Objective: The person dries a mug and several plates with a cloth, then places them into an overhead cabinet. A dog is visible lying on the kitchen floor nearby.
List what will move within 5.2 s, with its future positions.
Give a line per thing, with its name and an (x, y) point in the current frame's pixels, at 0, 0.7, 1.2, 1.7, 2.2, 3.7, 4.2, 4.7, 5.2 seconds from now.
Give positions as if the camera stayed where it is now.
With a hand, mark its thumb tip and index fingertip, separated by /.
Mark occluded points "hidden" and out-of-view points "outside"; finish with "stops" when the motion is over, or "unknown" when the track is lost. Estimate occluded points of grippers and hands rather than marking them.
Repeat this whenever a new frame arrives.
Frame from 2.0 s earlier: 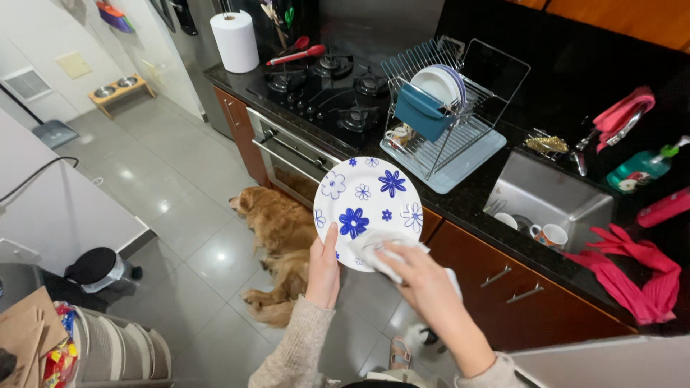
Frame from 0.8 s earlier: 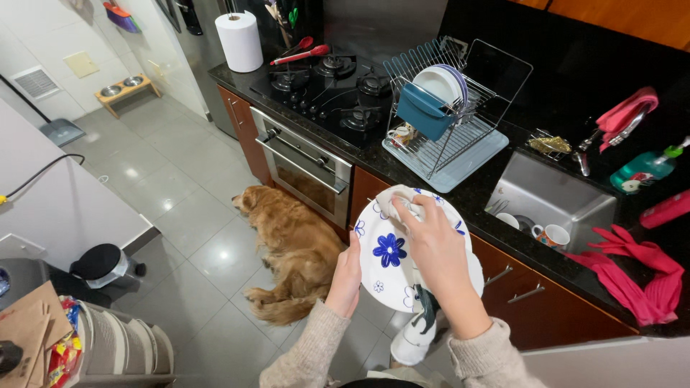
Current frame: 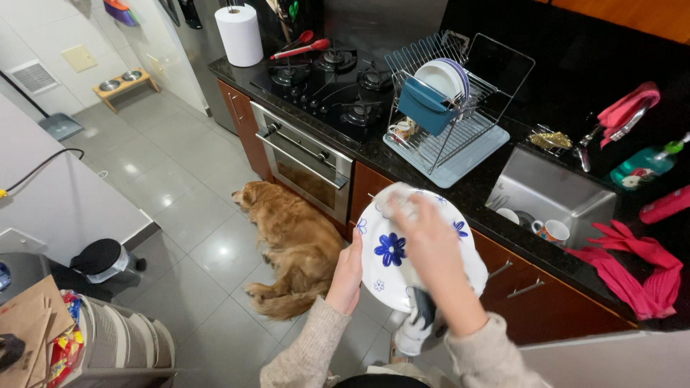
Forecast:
white plate with blue flowers: (415, 251) (414, 252) (411, 248) (371, 222) (379, 214) (414, 246) (412, 234) (409, 219) (399, 216)
white dish cloth with black cat print: (415, 285) (414, 282) (409, 259) (448, 270) (398, 281) (439, 255) (417, 257) (416, 264) (447, 284)
left hand: (363, 231)/(389, 230) (365, 233)/(388, 233) (362, 235)/(381, 239) (331, 218)/(354, 221) (341, 225)/(352, 214) (377, 224)/(399, 228) (381, 209)/(404, 214) (372, 195)/(390, 198) (354, 202)/(369, 192)
right hand: (412, 222)/(389, 205) (414, 221)/(392, 202) (392, 238)/(369, 220) (427, 248)/(408, 228) (396, 278)/(363, 259) (422, 231)/(425, 210) (392, 226)/(387, 205) (385, 235)/(378, 214) (432, 266)/(428, 244)

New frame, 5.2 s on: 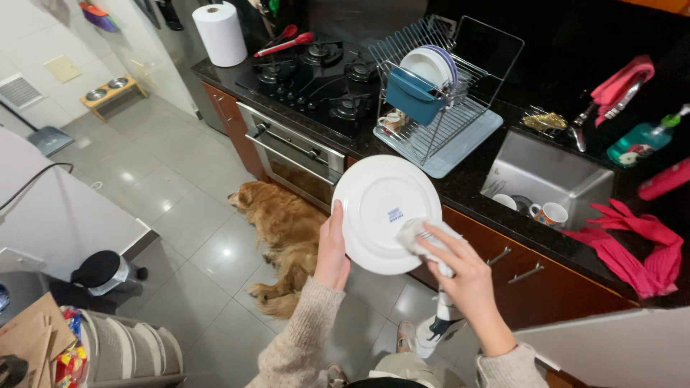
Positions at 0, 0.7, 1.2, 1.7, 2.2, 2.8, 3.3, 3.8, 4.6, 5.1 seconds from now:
white plate with blue flowers: (387, 214) (496, 211) (544, 160) (634, 119) outside outside outside outside outside outside
white dish cloth with black cat print: (440, 280) (499, 228) (568, 239) (605, 220) (684, 133) outside outside outside outside outside
left hand: (339, 203)/(356, 191) (463, 181)/(475, 203) (525, 139)/(521, 154) (606, 95)/(594, 93) outside outside outside outside outside outside
right hand: (425, 262)/(419, 241) (481, 201)/(474, 182) (563, 191)/(579, 190) (651, 156)/(636, 150) outside outside outside outside outside outside

